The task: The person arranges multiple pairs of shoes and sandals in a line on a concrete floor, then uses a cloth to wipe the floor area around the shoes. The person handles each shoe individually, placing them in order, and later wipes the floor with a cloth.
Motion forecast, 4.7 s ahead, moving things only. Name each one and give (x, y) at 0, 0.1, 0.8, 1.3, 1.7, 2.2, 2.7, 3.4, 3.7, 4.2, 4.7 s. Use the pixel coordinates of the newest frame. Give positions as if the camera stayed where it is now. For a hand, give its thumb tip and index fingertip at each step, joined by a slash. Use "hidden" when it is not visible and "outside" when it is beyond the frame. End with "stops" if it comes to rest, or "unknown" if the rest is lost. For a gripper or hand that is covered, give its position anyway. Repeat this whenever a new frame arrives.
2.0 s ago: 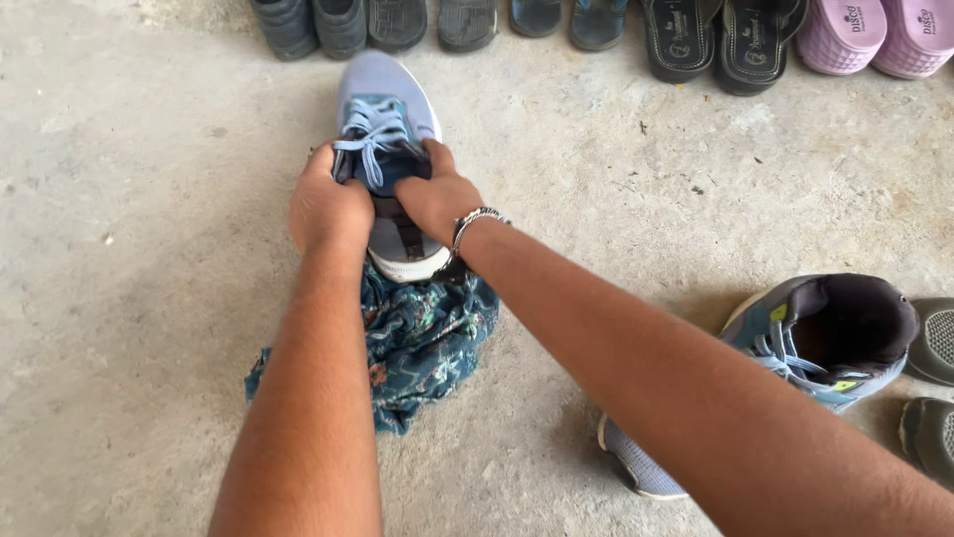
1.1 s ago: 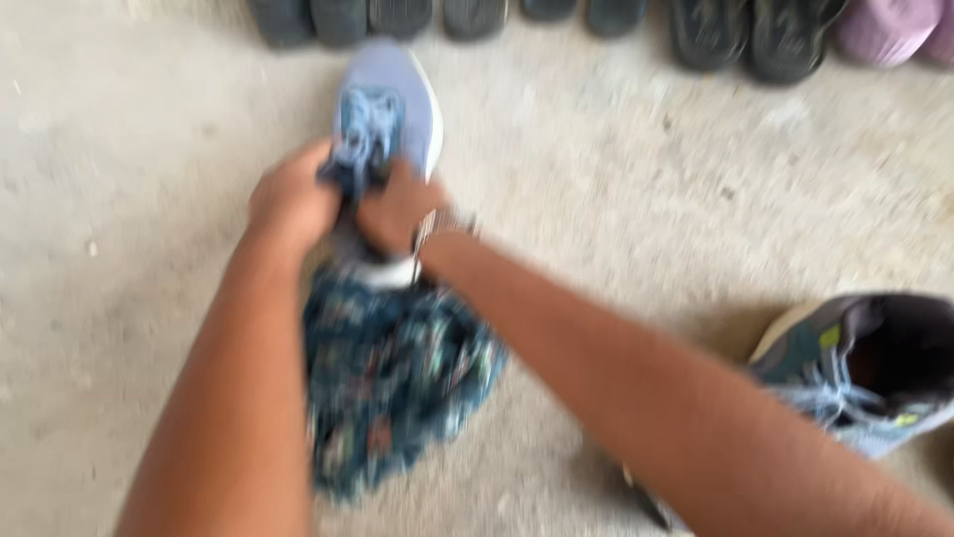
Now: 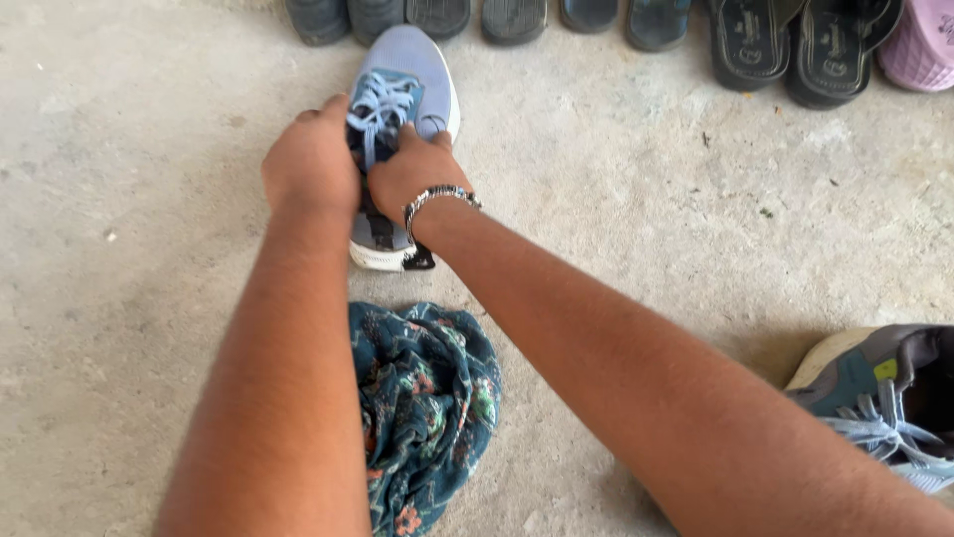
light blue lace-up sneaker: (400, 146) (402, 148) (388, 164) stops
light blue lace-up sneaker: (872, 425) (872, 425) (872, 425) (872, 425) (920, 488) (914, 489) (796, 293) (764, 217) (600, 200) (527, 217) (543, 197)
left hand: (336, 132)/(344, 100) (350, 132)/(352, 110) (498, 170)/(496, 147) (761, 362)/(730, 299) (875, 401)/(799, 355) (924, 421)/(822, 372) (806, 285)/(801, 212) (718, 258)/(666, 218) (551, 229)/(528, 183) (481, 222)/(466, 201) (488, 206)/(472, 196)
right hand: (383, 173)/(409, 127) (388, 179)/(413, 130) (517, 172)/(522, 118) (771, 352)/(744, 306) (925, 446)/(834, 358) (929, 396)/(873, 351) (852, 292)/(861, 285) (784, 222)/(756, 145) (628, 207)/(621, 136) (537, 237)/(571, 163) (564, 212)/(578, 150)

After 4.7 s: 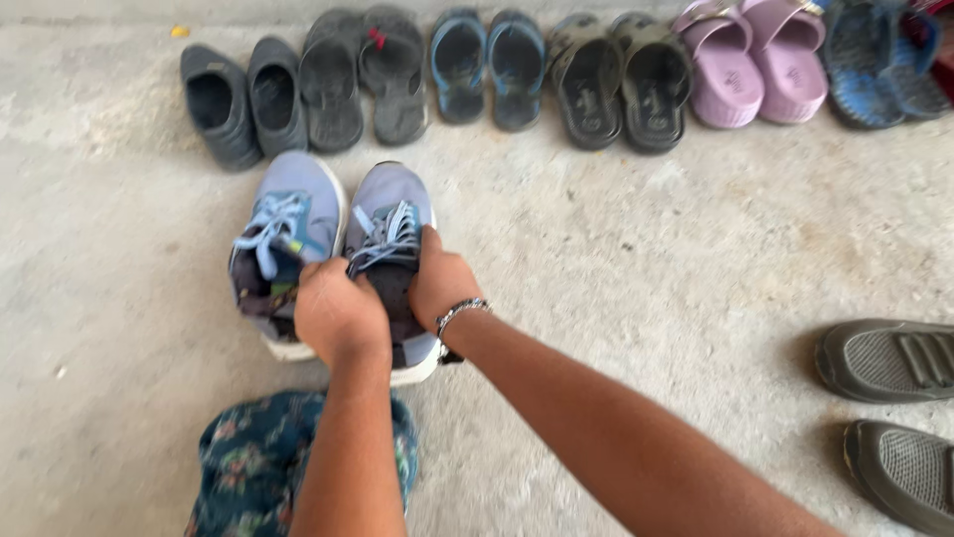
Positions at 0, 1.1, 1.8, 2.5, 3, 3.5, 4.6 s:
light blue lace-up sneaker: (392, 268) (160, 183) (194, 261) (186, 291) stops
olive green slip-on shoe: (897, 361) (897, 361) (897, 361) (897, 361) (897, 361) (897, 361) (891, 340)
left hand: (362, 280)/(348, 274) (73, 184)/(76, 165) (151, 259)/(151, 251) (311, 254)/(281, 191) (786, 235)/(753, 149) outside/(926, 292) (913, 348)/(850, 293)
right hand: (427, 274)/(434, 226) (190, 161)/(212, 119) (210, 255)/(205, 233) (313, 267)/(290, 194) (785, 249)/(767, 157) outside/(943, 300) (923, 367)/(923, 341)

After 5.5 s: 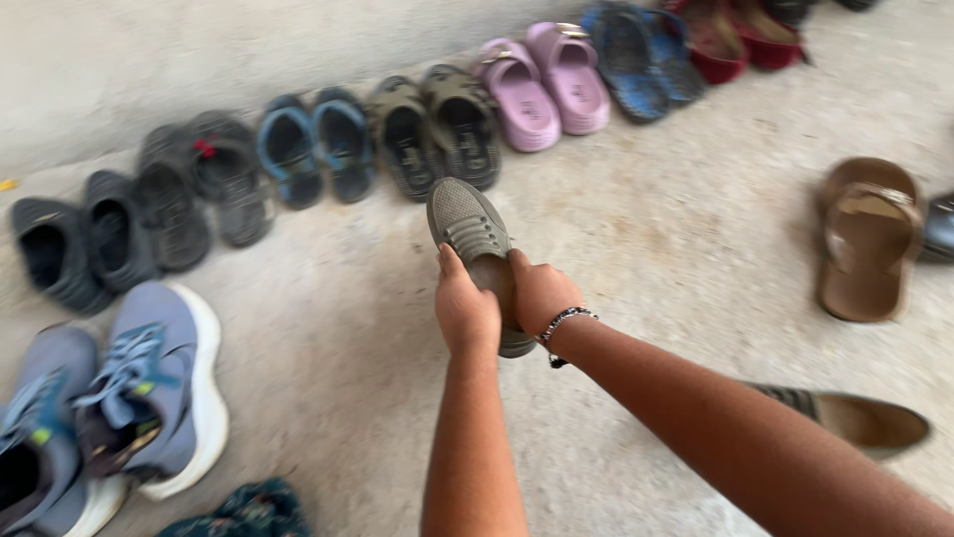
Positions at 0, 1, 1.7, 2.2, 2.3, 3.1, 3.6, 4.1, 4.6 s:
olive green slip-on shoe: (480, 265) (310, 295) (311, 305) (307, 308) (304, 307) (289, 290) stops
olive green slip-on shoe: (835, 421) (835, 421) (835, 421) (835, 421) (835, 421) (835, 421) (835, 421) (769, 433) (721, 410)
left hand: (472, 291)/(439, 245) (276, 317)/(249, 270) (273, 333)/(241, 286) (279, 313)/(232, 282) (279, 309)/(236, 281) (592, 291)/(579, 259) (733, 364)/(706, 323) (717, 390)/(697, 351) (650, 360)/(628, 323)
right hand: (523, 293)/(515, 257) (317, 320)/(314, 265) (310, 324)/(303, 273) (287, 309)/(300, 276) (285, 300)/(302, 280) (597, 294)/(586, 253) (745, 365)/(704, 324) (773, 441)/(707, 361) (698, 398)/(659, 346)

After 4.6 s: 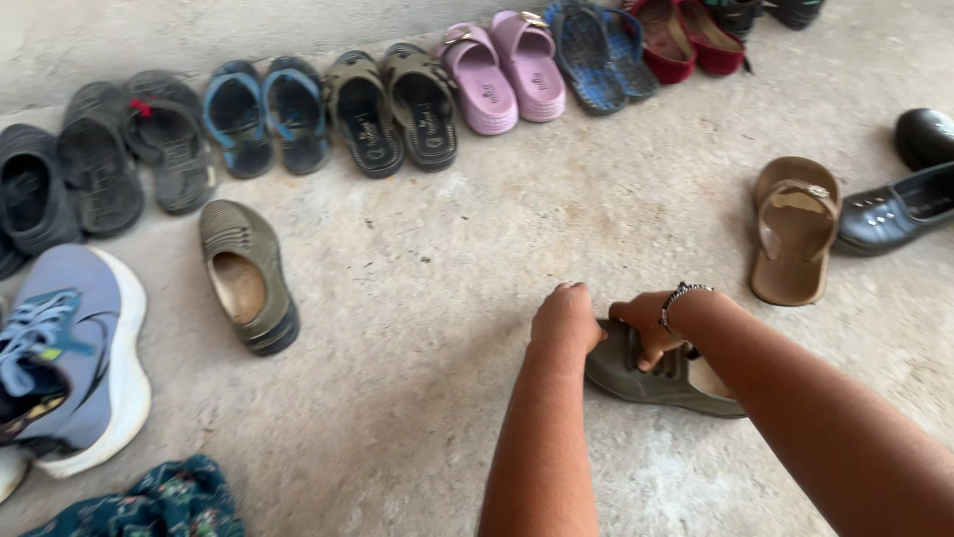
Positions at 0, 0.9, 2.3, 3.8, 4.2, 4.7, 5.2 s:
olive green slip-on shoe: (663, 373) (502, 326) (269, 297) (178, 304) (161, 311) (187, 303) (187, 303)
teal floral cloth: (142, 507) (142, 507) (142, 507) (142, 507) (142, 507) (142, 507) outside
left hand: (602, 335)/(582, 301) (439, 334)/(405, 300) (240, 321)/(173, 272) (157, 326)/(107, 292) (163, 376)/(109, 337) outside/(71, 484) (153, 497)/(145, 475)
right hand: (647, 373)/(613, 326) (513, 354)/(458, 287) (227, 305)/(191, 264) (149, 316)/(114, 276) (147, 377)/(92, 336) (212, 519)/(111, 469) outside/(119, 480)

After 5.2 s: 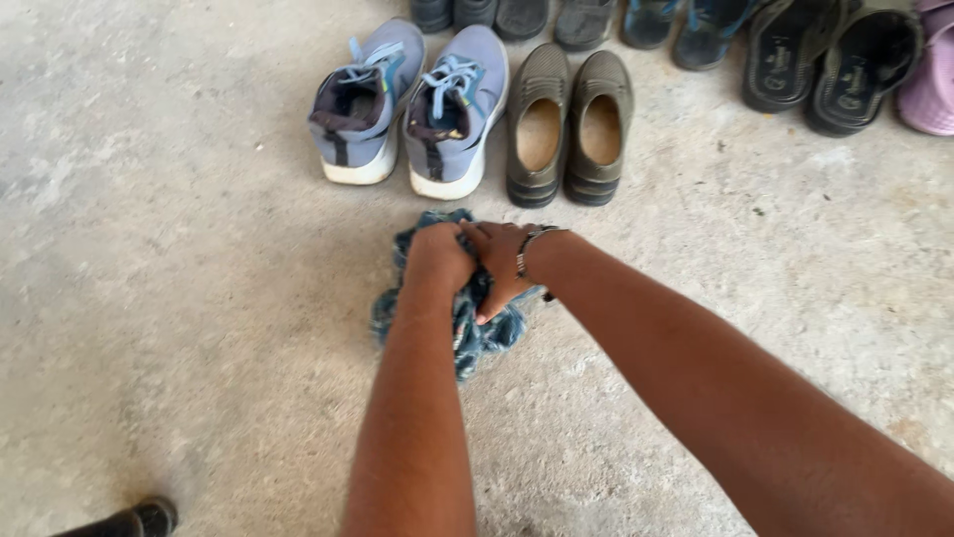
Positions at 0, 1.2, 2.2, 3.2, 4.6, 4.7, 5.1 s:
teal floral cloth: (455, 295) (717, 206) (706, 193) (696, 175) outside (934, 214) (716, 146)
left hand: (467, 251)/(465, 234) (740, 198)/(750, 164) (718, 215)/(720, 175) (685, 178)/(698, 130) (881, 261)/(921, 250) (853, 248)/(871, 243) (698, 176)/(676, 155)
right hand: (487, 326)/(463, 223) (744, 206)/(777, 162) (736, 229)/(724, 162) (705, 164)/(713, 126) outside (934, 239)/(950, 214) (692, 196)/(691, 164)

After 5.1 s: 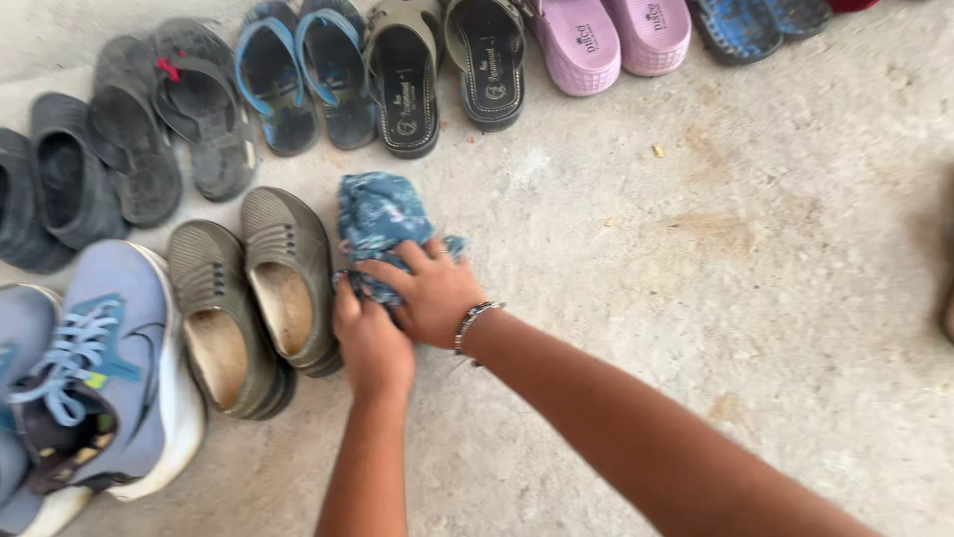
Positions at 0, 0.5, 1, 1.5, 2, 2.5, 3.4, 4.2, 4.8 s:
teal floral cloth: (388, 242) (587, 178) (561, 186) (550, 192) (566, 184) (605, 165) (724, 91) (508, 231) (838, 107)
left hand: (387, 290)/(358, 268) (642, 254)/(632, 174) (558, 243)/(528, 216) (559, 267)/(528, 223) (569, 263)/(539, 212) (642, 237)/(597, 158) (682, 165)/(691, 149) (568, 296)/(519, 265) (845, 198)/(833, 135)
right hand: (404, 303)/(381, 269) (660, 195)/(649, 161) (584, 209)/(567, 175) (560, 266)/(553, 222) (581, 255)/(573, 210) (639, 234)/(610, 205) (720, 166)/(714, 138) (563, 286)/(544, 255) (851, 167)/(874, 134)

